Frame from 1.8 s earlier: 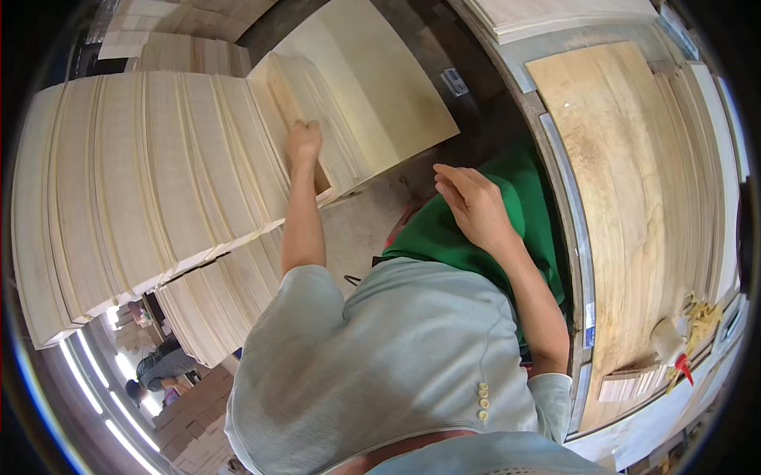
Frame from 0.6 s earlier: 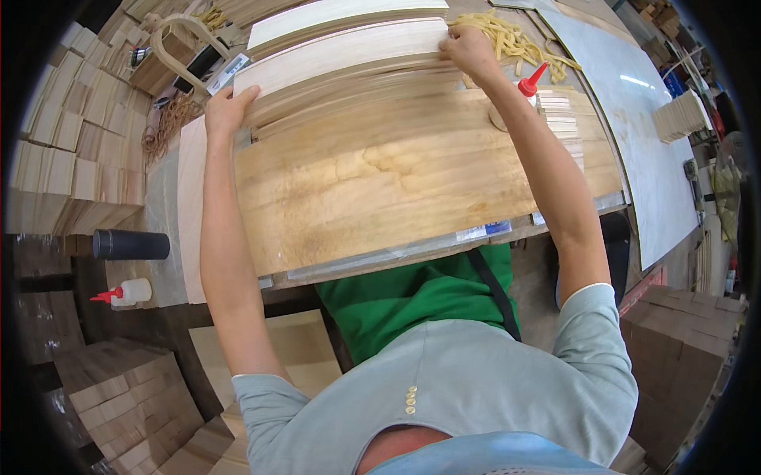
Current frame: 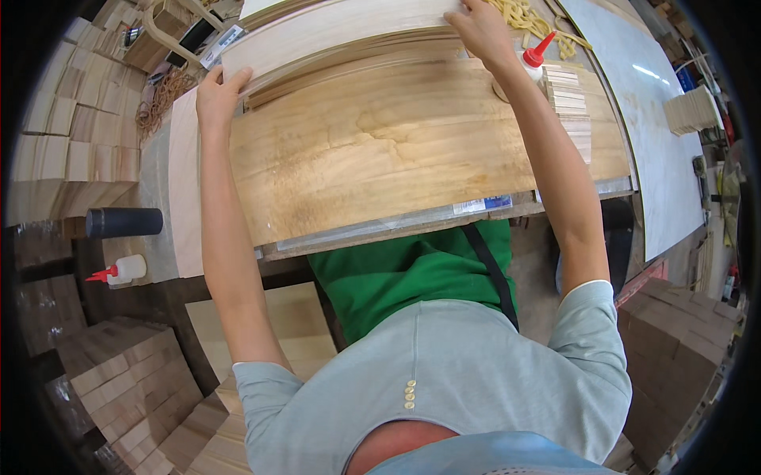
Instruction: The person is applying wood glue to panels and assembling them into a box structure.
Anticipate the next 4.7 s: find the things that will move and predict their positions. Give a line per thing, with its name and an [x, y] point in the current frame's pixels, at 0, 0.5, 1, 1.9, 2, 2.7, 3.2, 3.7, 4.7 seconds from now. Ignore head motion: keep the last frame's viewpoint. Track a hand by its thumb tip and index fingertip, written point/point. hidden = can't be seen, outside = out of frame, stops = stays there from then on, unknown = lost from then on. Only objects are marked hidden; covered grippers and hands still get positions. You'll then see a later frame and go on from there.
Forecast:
large white glue bottle with red nozzle: [526, 69] [526, 69] [526, 69] [526, 69] [526, 69] [526, 69] [521, 68] [417, 141] [294, 78]
long pale wooden panel: [339, 24] [329, 31] [378, 113] [378, 128] stops
long pale wooden panel: [339, 24] [329, 34] [378, 129] [394, 189] stops
left hand: [248, 71]/[226, 69] [238, 78]/[220, 73] [286, 164]/[258, 148] [300, 244]/[273, 176] [303, 247]/[274, 179] [294, 217]/[260, 168] [348, 217]/[345, 171] [442, 157]/[424, 121] [347, 227]/[328, 160]
right hand: [451, 13]/[458, 8] [451, 22]/[461, 7] [487, 152]/[499, 123] [495, 205]/[501, 141] [493, 202]/[497, 138] [531, 121]/[553, 96] [498, 79]/[525, 61] [458, 167]/[466, 93] [307, 76]/[308, 54]

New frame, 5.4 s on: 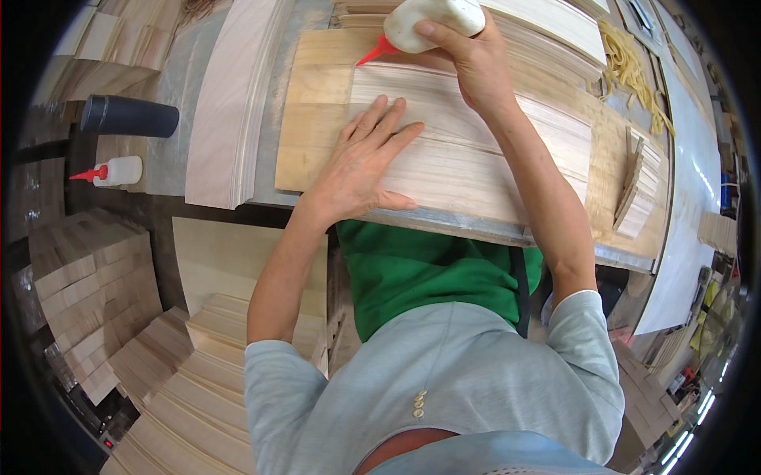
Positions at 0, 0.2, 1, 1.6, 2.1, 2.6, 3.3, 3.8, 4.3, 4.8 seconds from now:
large white glue bottle with red nozzle: [428, 23] [425, 23] [555, 62] [646, 128] [586, 126] [414, 88] [585, 152] [643, 186] [647, 176] [641, 167]
left hand: [406, 204]/[421, 126] [403, 204]/[421, 124] [396, 199]/[416, 124] [388, 199]/[413, 121] [354, 177]/[352, 92] [362, 176]/[350, 88] [346, 170]/[353, 88] [339, 172]/[353, 89] [440, 210]/[485, 137] [441, 208]/[482, 138]
right hand: [424, 23]/outside [414, 28]/outside [546, 75]/[563, 47] [642, 132]/[655, 114] [592, 137]/[593, 102] [402, 107]/[429, 54] [578, 165]/[598, 127] [640, 195]/[653, 173] [653, 179]/[654, 170] [646, 166]/[650, 160]

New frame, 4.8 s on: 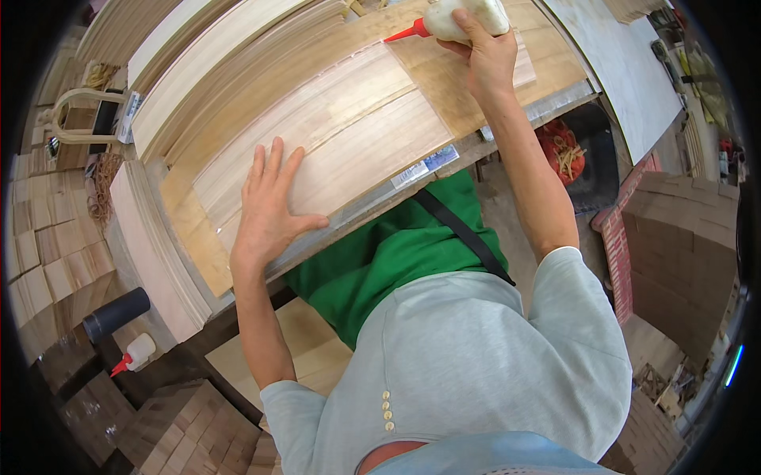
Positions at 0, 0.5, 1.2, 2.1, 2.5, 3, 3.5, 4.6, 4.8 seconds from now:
large white glue bottle with red nozzle: [460, 17] [496, 54] [538, 116] [166, 274] [167, 264] [153, 231] [140, 242] [242, 4] outside
left hand: [321, 224]/[299, 150] [318, 222]/[297, 147] [316, 220]/[299, 146] [350, 193]/[319, 139] [349, 192]/[319, 137] [348, 196]/[317, 139] [347, 197]/[318, 140] [344, 211]/[307, 146] [345, 216]/[308, 147]
right hand: [461, 12]/[466, 2] [498, 48]/[499, 35] [544, 116]/[547, 95] [204, 225]/[183, 204] [204, 216]/[180, 195] [186, 182]/[171, 167] [172, 194]/[151, 175] outside outside

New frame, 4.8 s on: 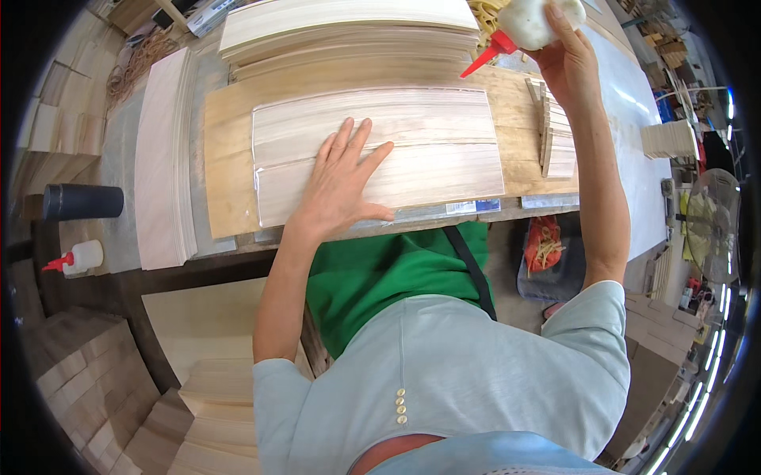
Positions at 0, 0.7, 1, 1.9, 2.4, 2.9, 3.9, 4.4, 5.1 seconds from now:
large white glue bottle with red nozzle: [535, 20] outside [285, 16] [270, 12] [525, 72] [514, 86] stops
thin plywood sheet: [158, 157] [158, 157] [158, 157] [158, 157] [158, 157] [156, 152] [377, 141] [379, 136] [379, 133]
left hand: [388, 218]/[390, 143] [396, 206]/[393, 141] [397, 203]/[393, 141] [396, 209]/[393, 143] [213, 163]/[180, 129] [168, 173]/[142, 162] [242, 172]/[244, 159] [247, 163]/[246, 150] [251, 158]/[250, 147]
right hand: [548, 8]/outside outside [307, 0]/outside outside [526, 78]/[516, 55] [464, 82]/[452, 59] [499, 136]/[498, 124] [502, 133]/[501, 119] [504, 130]/[503, 117]

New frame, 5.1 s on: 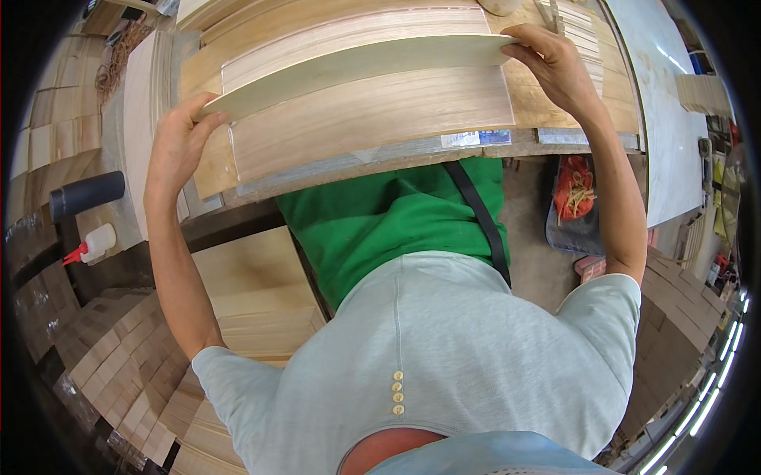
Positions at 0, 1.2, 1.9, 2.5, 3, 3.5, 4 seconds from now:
thin plywood sheet: [354, 63] [354, 70] [363, 60] [376, 60] stops
small wooden end piece: hidden hidden [591, 82] [579, 88] [543, 85] stops
left hand: [221, 115]/[221, 104] [226, 122]/[221, 109] [220, 121]/[216, 90] [341, 68]/[353, 43] stops
right hand: [506, 46]/[503, 33] [512, 51]/[508, 39] [498, 55]/[493, 30] [580, 106]/[605, 96] [548, 110]/[558, 89] [540, 107]/[556, 84] [535, 104]/[550, 80]

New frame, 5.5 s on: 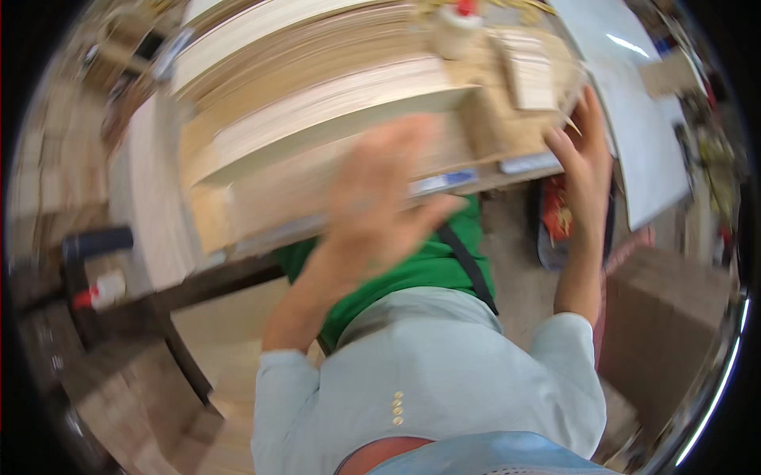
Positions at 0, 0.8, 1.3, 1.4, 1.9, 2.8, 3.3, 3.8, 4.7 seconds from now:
long pale wooden panel: [327, 97] [327, 97] [327, 97] [327, 97] [327, 97] [197, 59] [296, 65] [347, 161] [371, 140]
small wooden end piece: [573, 109] [209, 210] [213, 206] [215, 207] [214, 212] [214, 212] [214, 212] hidden hidden
left hand: [446, 205]/[433, 120] [207, 226]/[192, 208] [217, 222]/[206, 202] [222, 221]/[210, 202] [236, 148]/[219, 101] [154, 50]/[169, 33] [349, 206]/[344, 161] [261, 246]/[265, 142] [287, 223]/[290, 134]
right hand: [539, 132]/[575, 90] [506, 107]/[504, 85] [503, 110]/[500, 87] [502, 110]/[500, 87] [530, 99]/[526, 78] [510, 113]/[503, 69] [449, 185]/[410, 51] [482, 191]/[447, 82] [504, 175]/[479, 77]

